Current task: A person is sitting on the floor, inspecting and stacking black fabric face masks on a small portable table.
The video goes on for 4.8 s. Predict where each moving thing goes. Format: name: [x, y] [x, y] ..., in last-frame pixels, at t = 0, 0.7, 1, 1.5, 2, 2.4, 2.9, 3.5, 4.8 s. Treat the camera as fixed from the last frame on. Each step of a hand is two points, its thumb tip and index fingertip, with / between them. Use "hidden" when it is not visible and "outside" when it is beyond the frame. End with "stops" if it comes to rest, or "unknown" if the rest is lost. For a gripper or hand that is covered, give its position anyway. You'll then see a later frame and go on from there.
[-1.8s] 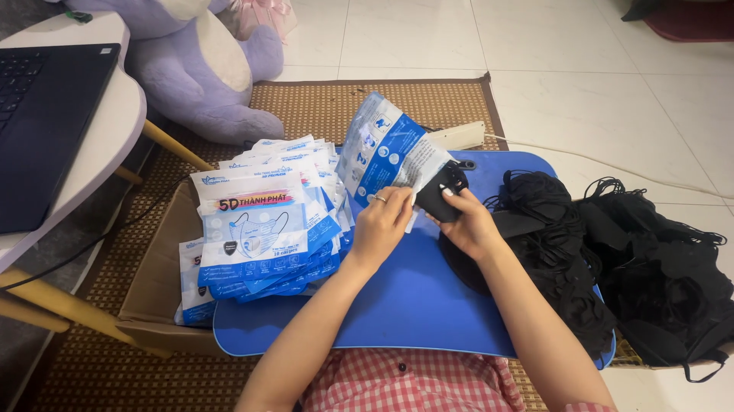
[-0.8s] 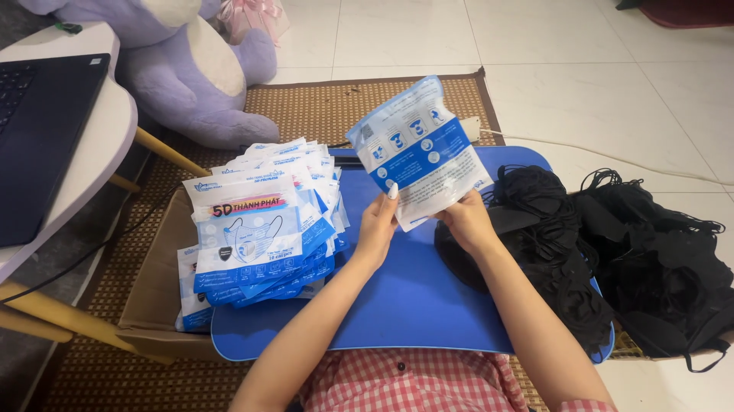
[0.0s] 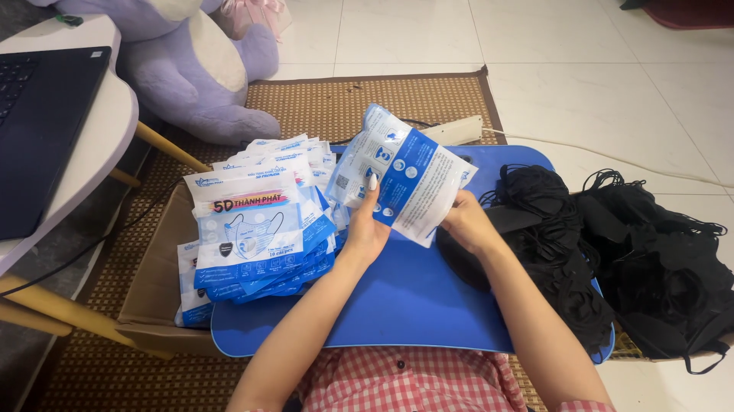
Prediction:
blue and white mask pouch: [401, 175] [388, 169] [390, 183] [398, 172] [454, 144] [428, 153] [51, 225] [180, 264] [180, 264]
stack of black masks: hidden hidden [438, 184] [438, 184] [438, 184] [438, 184] [438, 184] [438, 184] [417, 186]
left hand: [384, 163]/[369, 169] [384, 156]/[368, 178] [366, 186]/[394, 186] [361, 186]/[390, 203] [408, 193]/[385, 169] [394, 188]/[385, 182] [83, 284]/[75, 277] [139, 273]/[118, 252] [393, 183]/[409, 187]
right hand: [436, 195]/[435, 183] [469, 170]/[459, 155] [455, 189]/[468, 141] [433, 197]/[434, 186] [484, 162]/[475, 160] [474, 169]/[453, 168] [492, 164]/[464, 160] [472, 176]/[471, 163] [439, 185]/[430, 192]

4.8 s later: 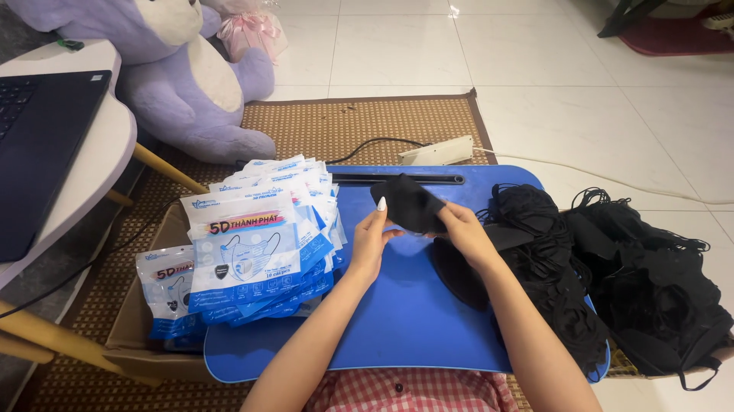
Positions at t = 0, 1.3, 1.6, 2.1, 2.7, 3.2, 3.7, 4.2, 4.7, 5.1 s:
stack of black masks: [409, 205] [381, 202] [382, 204] [378, 197] [407, 219] [393, 210] [375, 202] [377, 205] [382, 208] [386, 209]
black face mask: [456, 272] [463, 274] [461, 271] [425, 207] [420, 228] hidden hidden hidden hidden hidden
black face mask: hidden hidden hidden [457, 267] [457, 267] [457, 267] [435, 204] [443, 183] [430, 188] [406, 209]
left hand: [385, 203]/[401, 206] [365, 205]/[378, 210] [366, 206]/[380, 211] [372, 208]/[382, 213] [388, 210]/[393, 209] [382, 209]/[386, 208] [361, 203]/[366, 199] [362, 205]/[368, 203] [367, 208]/[373, 205] [374, 210]/[381, 204]
right hand: [431, 204]/[422, 211] [446, 262]/[444, 245] [438, 251]/[434, 241] [464, 187]/[469, 177] [435, 204]/[431, 193] [445, 195]/[446, 178] [446, 219]/[444, 204] [442, 211]/[448, 173] [429, 219]/[428, 196] [420, 224]/[404, 211]

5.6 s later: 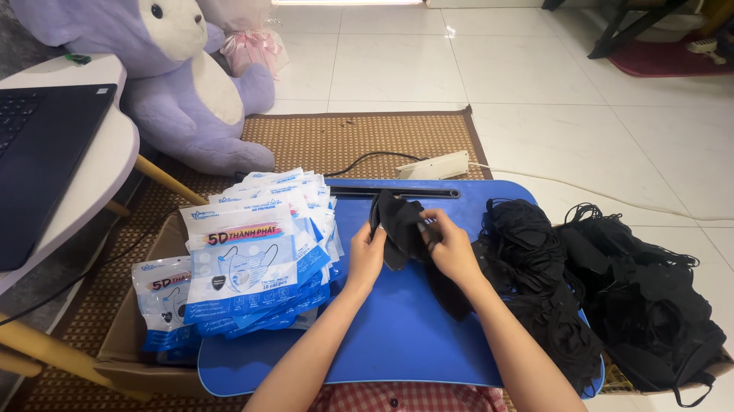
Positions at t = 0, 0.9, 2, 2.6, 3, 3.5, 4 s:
stack of black masks: [393, 228] [383, 210] [382, 215] [383, 215] [382, 216] [388, 217] [409, 227]
black face mask: hidden [454, 279] [443, 263] [444, 275] [447, 278] [439, 243] [426, 242]
left hand: [382, 224]/[384, 214] [369, 221]/[371, 221] [369, 223]/[370, 216] [370, 222]/[369, 215] [369, 223]/[367, 213] [377, 225]/[378, 221] [407, 227]/[407, 227]
right hand: [422, 235]/[420, 218] [449, 210]/[438, 207] [435, 230]/[434, 216] [432, 264]/[434, 236] [431, 254]/[436, 238] [454, 206]/[455, 194] [445, 211]/[441, 199]

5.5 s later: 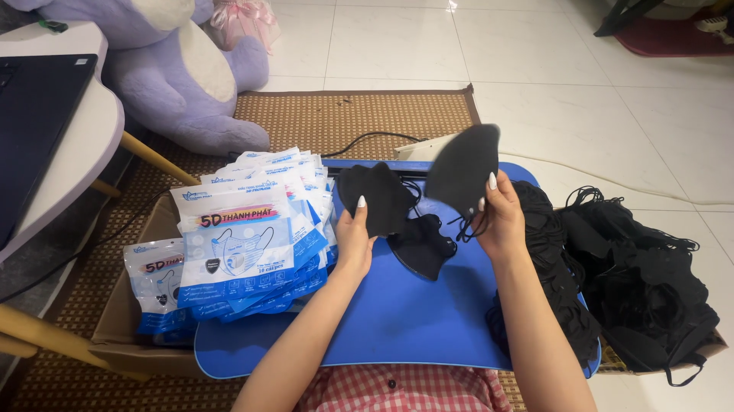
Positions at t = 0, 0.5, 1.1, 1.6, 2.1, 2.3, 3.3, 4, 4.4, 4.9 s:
stack of black masks: [374, 198] [403, 208] [366, 196] [373, 203] [384, 196] [400, 204] [403, 196] [401, 197] [401, 196] [382, 203]
black face mask: [463, 169] [412, 211] hidden hidden hidden hidden hidden hidden hidden hidden
black face mask: [421, 247] [421, 247] [422, 251] [442, 231] hidden hidden hidden hidden hidden hidden
bunch of black masks: [536, 223] [536, 223] [536, 223] [536, 223] [536, 223] [536, 223] [497, 171] [476, 199] [477, 206] [477, 206]
thin bunch of black masks: hidden hidden hidden hidden hidden hidden hidden hidden [475, 176] [536, 146]
left hand: [363, 200]/[362, 197] [398, 208]/[397, 207] [364, 189]/[350, 184] [380, 199]/[366, 193] [386, 209]/[379, 195] [410, 225]/[399, 188] [396, 209]/[391, 196] [395, 207]/[391, 198] [393, 208]/[391, 198] [379, 199]/[368, 206]
right hand: [489, 177]/[485, 172] [438, 202]/[433, 195] [431, 243]/[436, 228] [442, 218]/[443, 200] [417, 209]/[444, 166] [403, 227]/[416, 174] [504, 176]/[505, 182] [461, 222]/[469, 184] [481, 189]/[482, 184] [558, 171]/[538, 182]

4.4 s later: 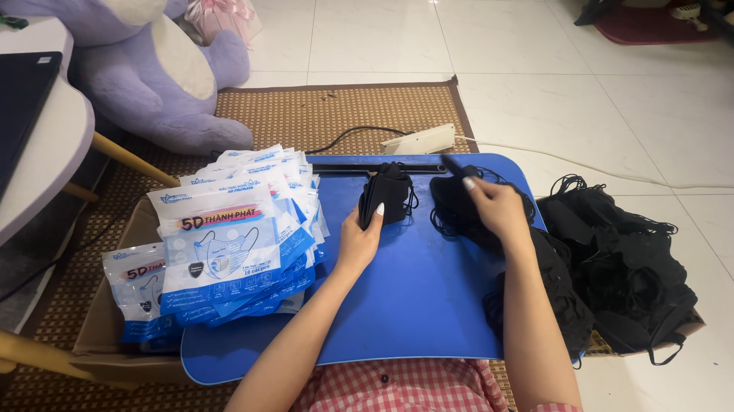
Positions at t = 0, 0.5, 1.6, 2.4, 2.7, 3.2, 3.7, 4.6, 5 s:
stack of black masks: [387, 196] [368, 203] [398, 207] [395, 205] [396, 209] [364, 199] [394, 190] [391, 202] [394, 201]
thin bunch of black masks: [461, 173] [520, 142] hidden hidden hidden hidden hidden hidden hidden
left hand: [379, 208]/[377, 198] [365, 200]/[354, 207] [410, 242]/[392, 190] [407, 233]/[396, 193] [401, 233]/[395, 198] [359, 188]/[352, 198] [372, 216]/[355, 180] [370, 225]/[367, 202] [368, 223]/[366, 203]
right hand: [467, 186]/[468, 180] [542, 167]/[522, 178] [377, 235]/[398, 190] [372, 238]/[389, 191] [378, 233]/[385, 192] [416, 197]/[429, 195] [411, 217]/[419, 212] [400, 226]/[404, 202] [404, 224]/[413, 209]

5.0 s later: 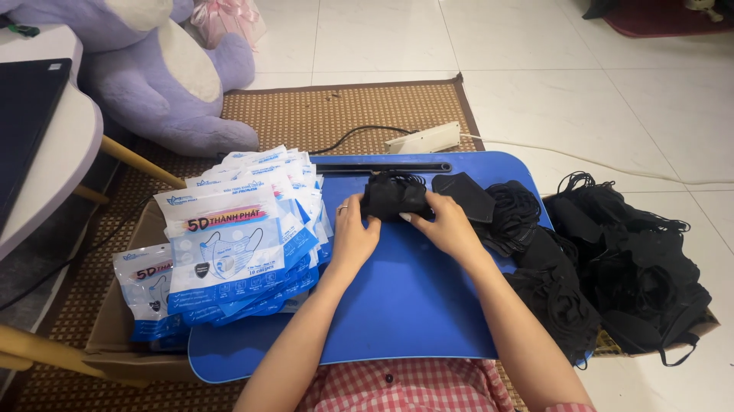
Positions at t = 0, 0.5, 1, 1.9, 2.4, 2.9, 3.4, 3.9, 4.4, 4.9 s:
stack of black masks: [396, 197] [397, 198] [397, 196] [396, 197] [396, 197] [391, 198] [396, 200] [397, 198] [396, 200] [422, 173]
left hand: [370, 219]/[368, 199] [371, 221]/[368, 189] [366, 221]/[366, 190] [366, 219]/[366, 192] [365, 218]/[365, 193] [367, 219]/[363, 192] [371, 224]/[369, 200] [372, 222]/[369, 199] [370, 223]/[368, 200] [393, 218]/[360, 198]
right hand: [406, 219]/[415, 205] [404, 217]/[413, 201] [409, 222]/[424, 191] [425, 236]/[428, 193] [416, 229]/[425, 193] [409, 222]/[414, 206] [410, 219]/[417, 212] [410, 219]/[419, 208] [410, 219]/[418, 209] [434, 202]/[443, 195]

